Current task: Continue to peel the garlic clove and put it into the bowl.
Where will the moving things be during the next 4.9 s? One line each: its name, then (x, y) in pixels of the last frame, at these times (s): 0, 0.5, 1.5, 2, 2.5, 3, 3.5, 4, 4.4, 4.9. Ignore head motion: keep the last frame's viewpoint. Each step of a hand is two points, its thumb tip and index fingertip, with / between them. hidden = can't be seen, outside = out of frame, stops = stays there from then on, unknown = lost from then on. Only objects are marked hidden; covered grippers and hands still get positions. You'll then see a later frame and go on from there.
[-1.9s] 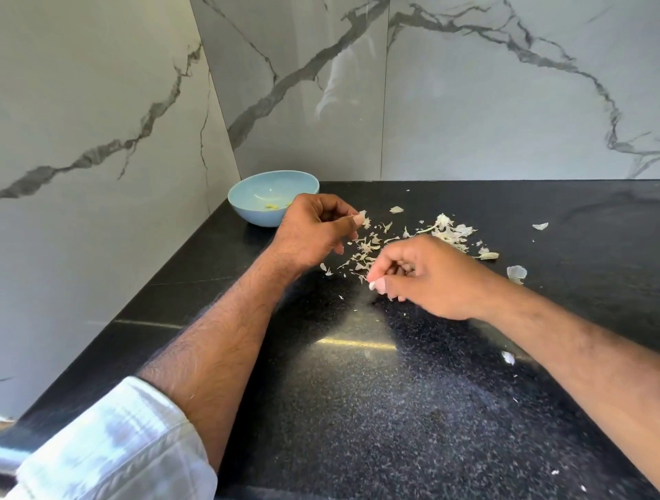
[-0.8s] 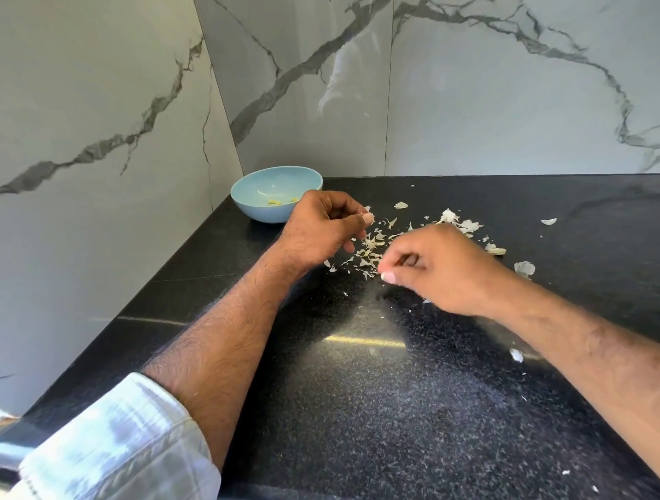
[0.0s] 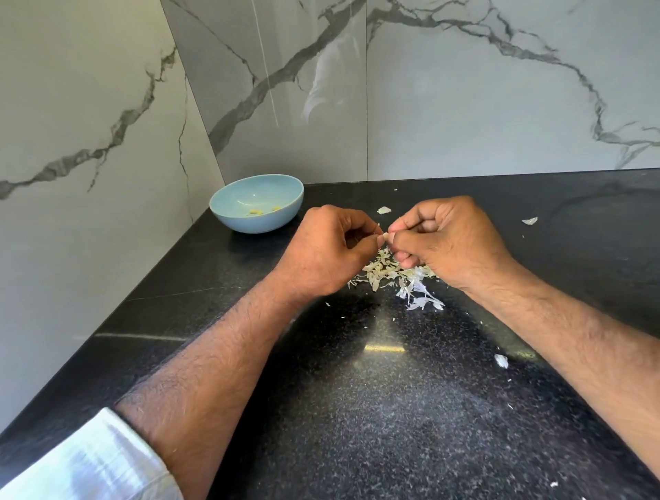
small garlic clove: (386, 237) (383, 238) (384, 239) (388, 236) (389, 232) (400, 217) (393, 223) (393, 230) (395, 229) (416, 283)
left hand: (378, 239)/(379, 241) (380, 236)/(373, 243) (370, 239)/(373, 246) (375, 238)/(377, 250) (368, 237)/(371, 247) (385, 234)/(377, 227) (387, 227)/(385, 229) (385, 234)/(385, 232) (386, 230)/(387, 235) (381, 241)/(387, 237)
right hand: (391, 238)/(395, 234) (386, 240)/(388, 234) (398, 245)/(390, 234) (396, 241)/(390, 235) (399, 231)/(391, 233) (408, 222)/(397, 223) (400, 228)/(395, 232) (398, 236)/(393, 236) (399, 230)/(394, 237) (400, 230)/(397, 238)

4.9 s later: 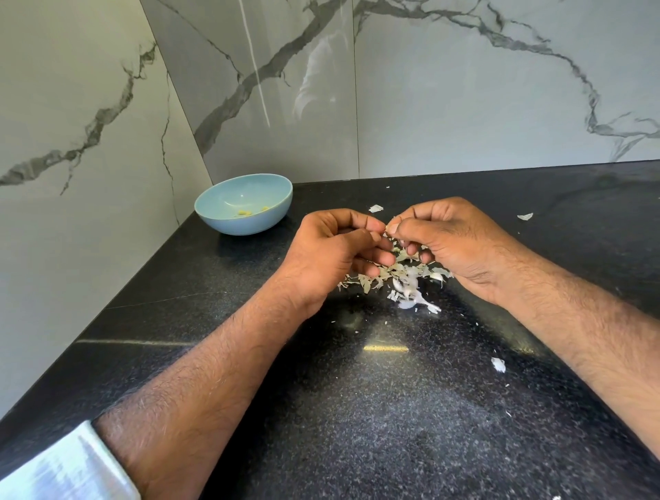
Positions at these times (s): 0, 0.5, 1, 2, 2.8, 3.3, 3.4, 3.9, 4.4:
small garlic clove: (398, 286) (398, 286) (396, 272) (393, 244) (387, 235) (393, 229) (394, 229) (392, 225) (393, 233)
left hand: (372, 241)/(378, 236) (366, 239)/(363, 241) (374, 242)/(371, 245) (386, 250)/(383, 249) (376, 239)/(379, 250) (374, 242)/(383, 245) (374, 241)/(384, 244) (376, 236)/(380, 243) (385, 242)/(386, 249)
right hand: (391, 229)/(389, 237) (403, 256)/(399, 251) (418, 296)/(404, 294) (397, 245)/(392, 234) (390, 227)/(389, 233) (395, 221)/(387, 234) (395, 224)/(388, 235) (391, 228)/(388, 225) (393, 231)/(389, 232)

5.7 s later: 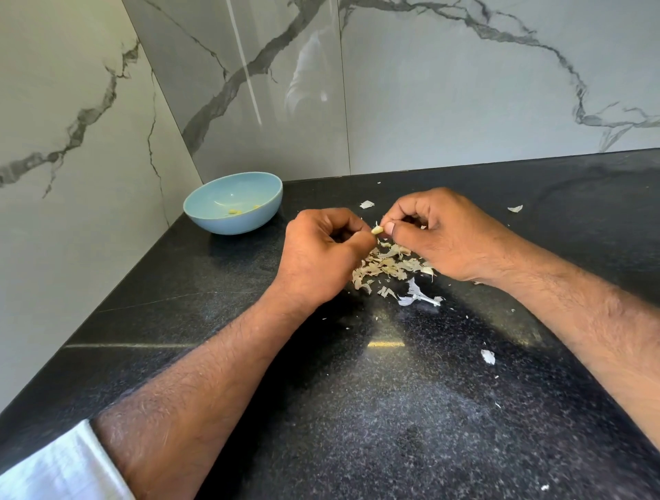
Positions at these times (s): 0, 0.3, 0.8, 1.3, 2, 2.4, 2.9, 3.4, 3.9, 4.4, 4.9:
small garlic clove: (377, 230) (380, 220) (378, 222) (379, 230) (376, 228) (383, 222) (387, 214) (275, 171) hidden hidden hidden
left hand: (364, 238)/(370, 244) (366, 234)/(373, 235) (363, 237)/(372, 240) (370, 236)/(372, 244) (362, 234)/(367, 244) (357, 234)/(364, 244) (332, 229)/(311, 246) (243, 253)/(232, 255) (268, 225)/(255, 245) (337, 197)/(354, 201) (373, 216)/(371, 214)
right hand: (387, 228)/(383, 239) (388, 222)/(383, 231) (391, 220)/(393, 220) (387, 229)/(380, 222) (385, 234)/(373, 224) (392, 229)/(377, 221) (395, 220)/(383, 220) (282, 177)/(278, 173) (273, 192)/(279, 184) (418, 223)/(409, 210) (405, 253)/(395, 252)

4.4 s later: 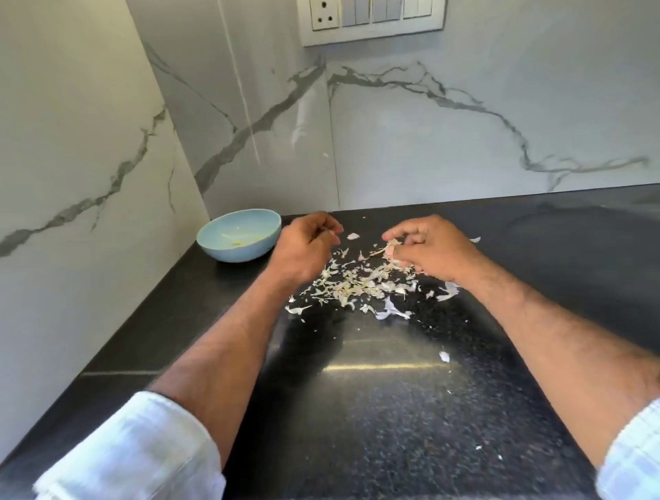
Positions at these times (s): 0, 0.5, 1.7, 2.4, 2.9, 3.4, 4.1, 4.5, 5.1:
plump garlic clove: hidden hidden (382, 254) (386, 246) (378, 254) (374, 259) (358, 280) (327, 313) hidden
left hand: (327, 232)/(340, 235) (357, 247)/(355, 245) (385, 259)/(378, 264) (365, 275)/(359, 252) (377, 264)/(371, 258) (371, 265)/(367, 265) (318, 258)/(314, 257) (314, 246)/(305, 254) (315, 249)/(305, 258)
right hand: (392, 252)/(385, 242) (383, 278)/(375, 276) (386, 255)/(385, 248) (390, 254)/(382, 244) (386, 260)/(384, 250) (374, 266)/(375, 259) (361, 289)/(356, 277) (328, 310)/(328, 314) (331, 313)/(330, 317)

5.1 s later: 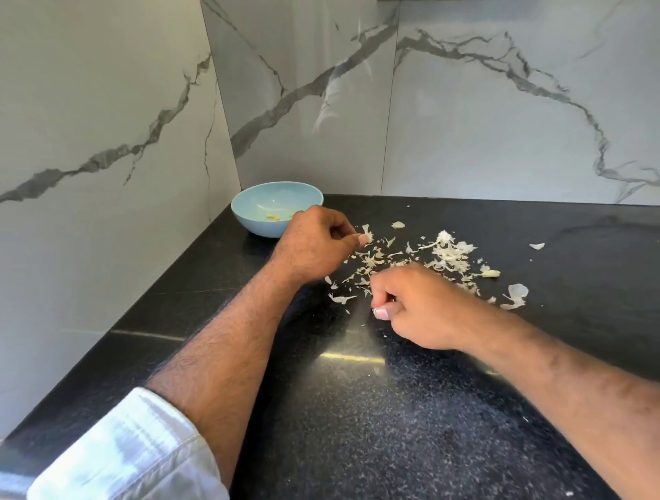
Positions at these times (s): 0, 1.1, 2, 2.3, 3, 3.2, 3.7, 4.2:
left hand: (367, 234)/(354, 242) (407, 248)/(406, 247) (396, 247)/(398, 252) (393, 248)/(396, 252) (401, 247)/(393, 242) (409, 250)/(407, 253) (403, 246)/(404, 250) (402, 244)/(402, 248)
right hand: (380, 307)/(380, 312) (417, 243)/(417, 249) (415, 253)/(416, 256) (421, 251)/(416, 246) (423, 245)/(422, 249) (420, 248)/(418, 249) stops

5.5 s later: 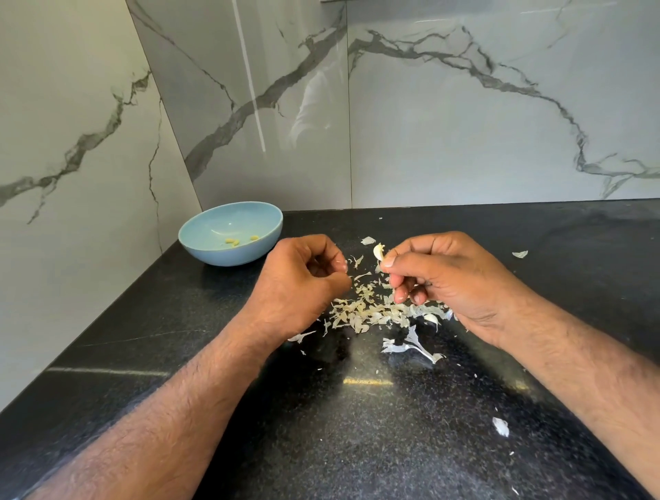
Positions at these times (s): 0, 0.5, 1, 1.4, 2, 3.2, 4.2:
plump garlic clove: (378, 252) (369, 261) (371, 274) (373, 277) (375, 265) (356, 245) (376, 268)
left hand: (348, 282)/(341, 274) (362, 268)/(364, 257) (369, 281)/(365, 276) (371, 283)/(374, 278) (369, 276)/(367, 264) (351, 263)/(352, 249) (370, 277)/(372, 266)
right hand: (385, 267)/(389, 277) (379, 273)/(377, 277) (379, 273)/(379, 273) (378, 278)/(378, 283) (385, 274)/(380, 276) (395, 277)/(390, 280) (383, 267)/(382, 279)

